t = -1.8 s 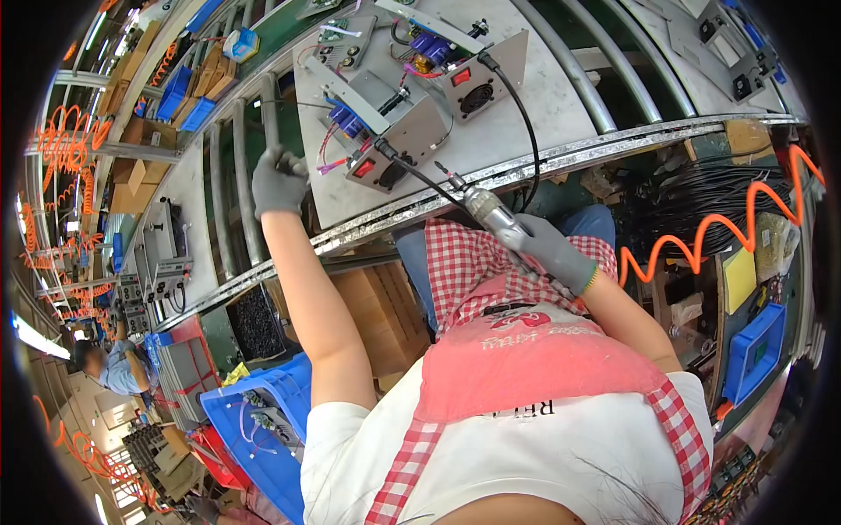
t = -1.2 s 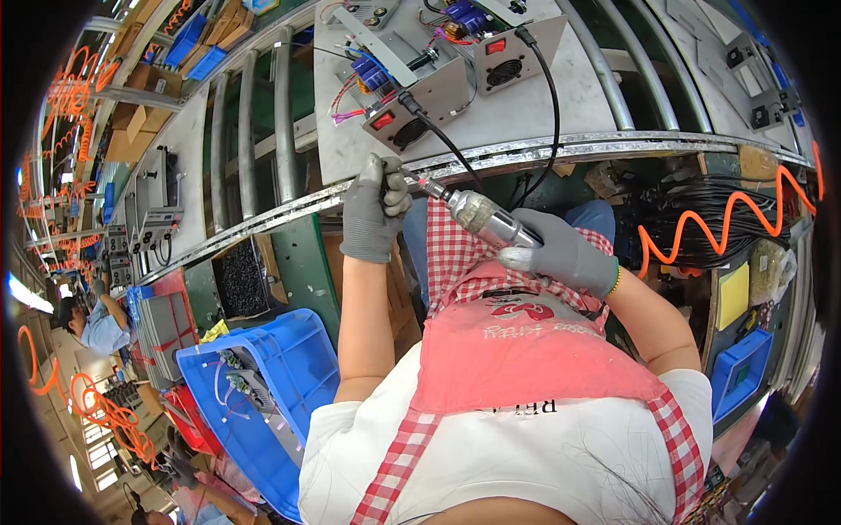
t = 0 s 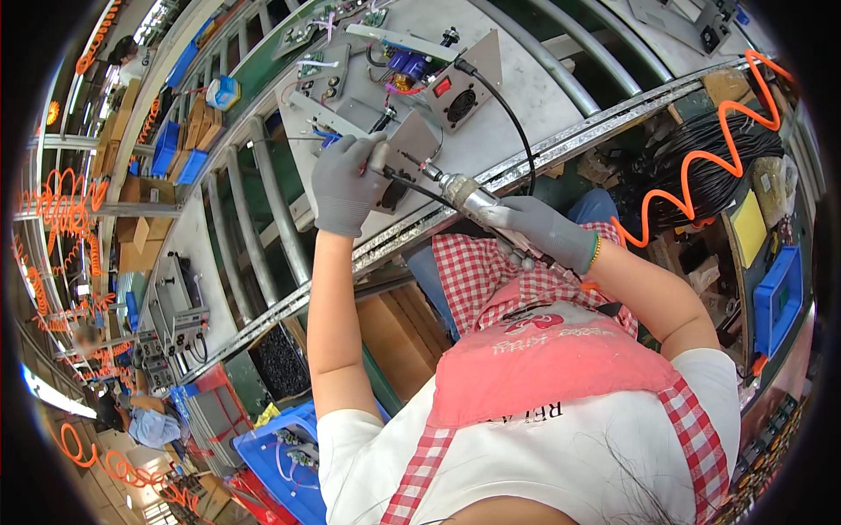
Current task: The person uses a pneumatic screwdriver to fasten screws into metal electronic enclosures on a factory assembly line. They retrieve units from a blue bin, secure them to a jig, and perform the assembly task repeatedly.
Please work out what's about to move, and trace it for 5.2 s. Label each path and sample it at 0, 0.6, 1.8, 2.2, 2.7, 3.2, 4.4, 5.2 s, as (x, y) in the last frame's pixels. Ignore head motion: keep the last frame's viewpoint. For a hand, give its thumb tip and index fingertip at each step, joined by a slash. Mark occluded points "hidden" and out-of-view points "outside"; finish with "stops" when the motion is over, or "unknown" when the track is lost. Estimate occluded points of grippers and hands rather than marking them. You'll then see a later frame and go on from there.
silver pneumatic screwdriver: (481, 205) (477, 198) (516, 212) (547, 208) (558, 198) (568, 147) (547, 133) (538, 137)
left hand: (384, 146)/(380, 138) (389, 144)/(386, 137) (330, 161)/(354, 159) (420, 148)/(451, 157) (467, 140)/(488, 146) (446, 76)/(455, 105) (402, 39)/(400, 56) (412, 36)/(407, 52)
right hand: (485, 216)/(491, 232) (480, 209)/(489, 229) (536, 246)/(534, 236) (569, 244)/(562, 234) (579, 231)/(572, 226) (575, 161)/(574, 176) (546, 139)/(557, 156) (538, 138)/(547, 154)

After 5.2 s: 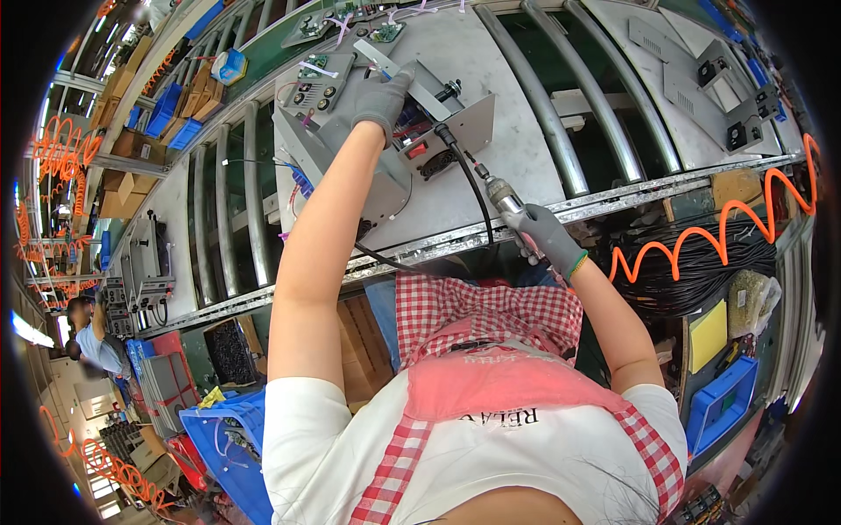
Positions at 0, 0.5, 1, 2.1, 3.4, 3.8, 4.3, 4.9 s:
silver pneumatic screwdriver: (510, 209) (524, 222) (511, 261) (488, 270) (523, 193) (527, 194) (522, 193) (513, 197)
gray metal electronics enclosure: (431, 118) (414, 113) (414, 113) (414, 113) (431, 117) (430, 119) (427, 114) (420, 125)
left hand: (411, 70)/(404, 84) (356, 75)/(364, 81) (360, 195)/(382, 201) (395, 208)/(411, 215) (445, 89)/(423, 106) (452, 95)/(422, 110) (445, 97)/(425, 98) (380, 71)/(398, 70)
right hand: (508, 212)/(515, 226) (529, 236)/(527, 246) (525, 282)/(521, 275) (510, 297)/(498, 284) (527, 208)/(534, 224) (524, 205)/(534, 223) (518, 203)/(527, 221) (510, 210)/(522, 232)

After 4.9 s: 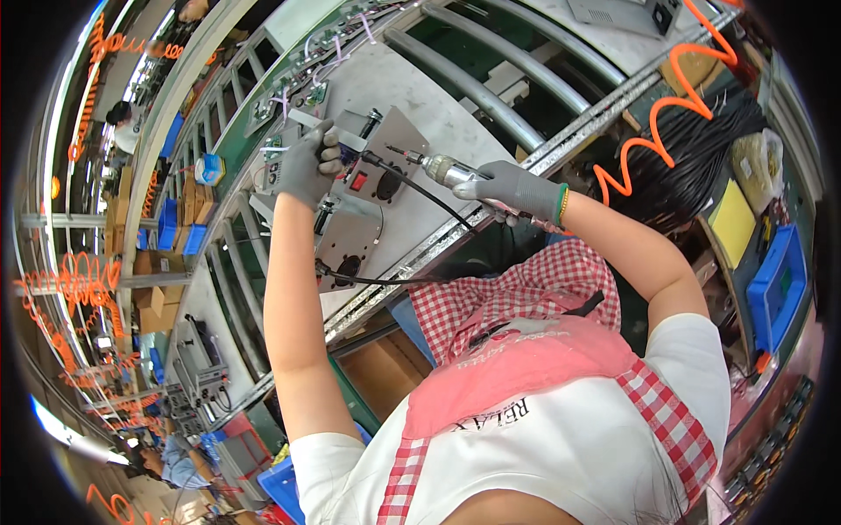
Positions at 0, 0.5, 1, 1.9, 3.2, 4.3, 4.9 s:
silver pneumatic screwdriver: (460, 177) (468, 180) (461, 173) (453, 174) (520, 221) (423, 194) (422, 43)
gray metal electronics enclosure: (331, 239) (331, 239) (331, 239) (331, 239) (331, 239) (331, 239) (347, 207)
gray metal electronics enclosure: (368, 155) (376, 147) (373, 149) (368, 154) (339, 165) stops
left hand: (317, 127)/(333, 119) (373, 142)/(364, 131) (370, 148)/(364, 134) (374, 142)/(368, 132) (433, 214)/(453, 208) (317, 315)/(329, 296) (324, 238)/(329, 240)
right hand: (459, 189)/(485, 204) (466, 193)/(488, 207) (456, 186)/(479, 200) (447, 174)/(461, 196) (530, 232)/(539, 242) (437, 200)/(432, 201) (423, 15)/(408, 50)

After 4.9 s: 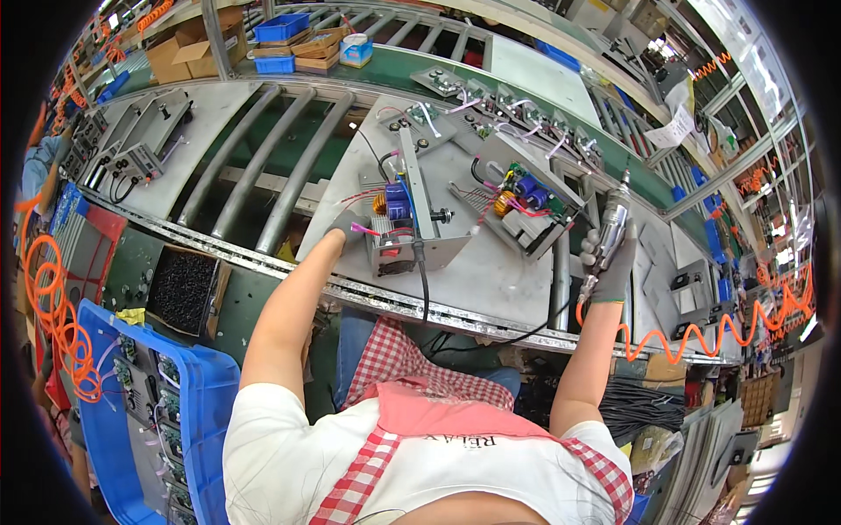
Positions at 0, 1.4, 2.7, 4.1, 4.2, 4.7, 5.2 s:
silver pneumatic screwdriver: (612, 230) (451, 349) (427, 325) (436, 344) (432, 344) (438, 350) (433, 346)
gray metal electronics enclosure: (414, 217) (453, 239) (496, 262) stops
left hand: (374, 212)/(370, 216) (377, 267)/(376, 283) (380, 264)/(369, 279) (389, 267)/(398, 271) (378, 266)/(387, 268) (392, 268)/(391, 283) (391, 268)/(396, 274)
right hand: (633, 224)/(602, 222) (450, 361)/(447, 364) (421, 343)/(418, 337) (424, 359)/(429, 365) (424, 360)/(429, 367) (427, 366)/(432, 374) (425, 360)/(427, 367)

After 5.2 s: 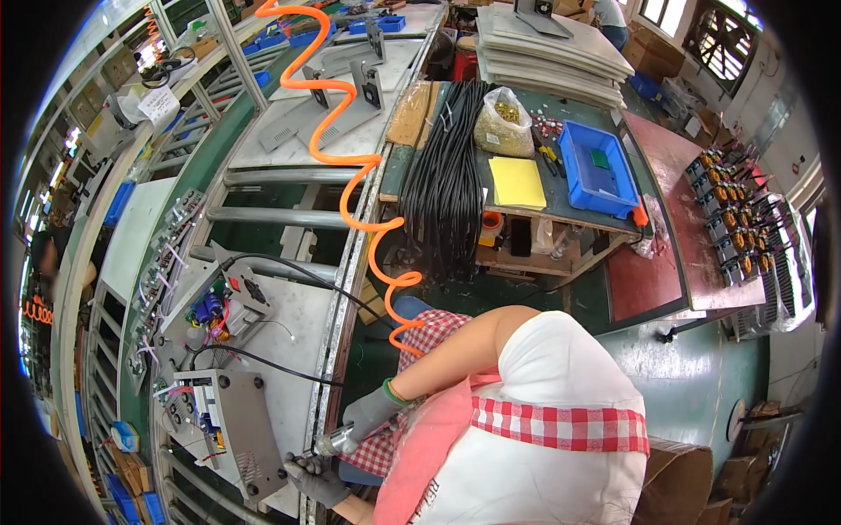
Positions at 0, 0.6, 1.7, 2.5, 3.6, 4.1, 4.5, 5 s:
silver pneumatic screwdriver: (340, 440) (336, 440) (298, 379) (299, 375) (348, 430) (363, 397) (418, 326) (391, 333)
gray metal electronics enclosure: (231, 430) (231, 430) (234, 427) (228, 423) (205, 428) (203, 463) stops
gray metal electronics enclosure: (218, 304) (218, 304) (218, 304) (218, 304) (218, 304) (218, 304) (229, 299) (236, 330)
left hand: (282, 461)/(288, 454) (278, 461)/(288, 453) (200, 379)/(197, 380) (202, 382)/(202, 383) (214, 447)/(198, 450) (233, 386)/(228, 392) (233, 330)/(243, 334) (233, 338)/(244, 353)
right hand: (350, 453)/(366, 438) (346, 452)/(361, 440) (300, 382)/(315, 379) (300, 382)/(314, 377) (355, 438)/(365, 424) (370, 404)/(375, 398) (422, 333)/(419, 333) (403, 338)/(410, 341)

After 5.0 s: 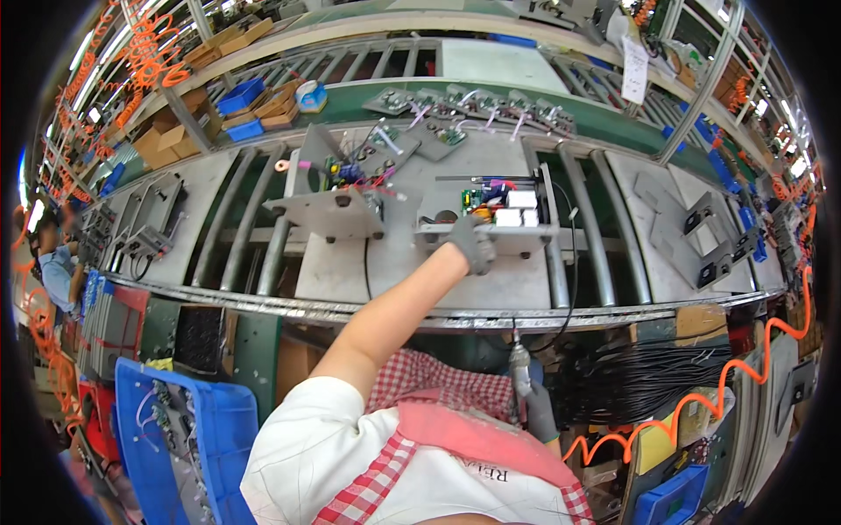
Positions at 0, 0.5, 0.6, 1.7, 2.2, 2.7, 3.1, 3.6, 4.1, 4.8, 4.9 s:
silver pneumatic screwdriver: (522, 373) (490, 361) (488, 360) (457, 365) (455, 362) (451, 355) (451, 357) (463, 339) (467, 327) stops
gray metal electronics enclosure: (493, 220) (478, 229) stops
left hand: (479, 216)/(471, 232) (439, 304)/(447, 304) (436, 304)/(445, 304) (424, 297)/(432, 308) (419, 298)/(434, 307) (416, 291)/(429, 303) (421, 293)/(431, 299) (409, 271)/(417, 272) (425, 266)/(427, 271) (430, 269)/(430, 273) (424, 264)/(429, 271)
right hand: (520, 386)/(516, 391) (491, 376)/(488, 376) (487, 376)/(485, 375) (456, 381)/(460, 381) (458, 376)/(457, 376) (456, 369)/(453, 370) (455, 369)/(452, 372) (466, 353)/(464, 357) (469, 340)/(465, 346) stops

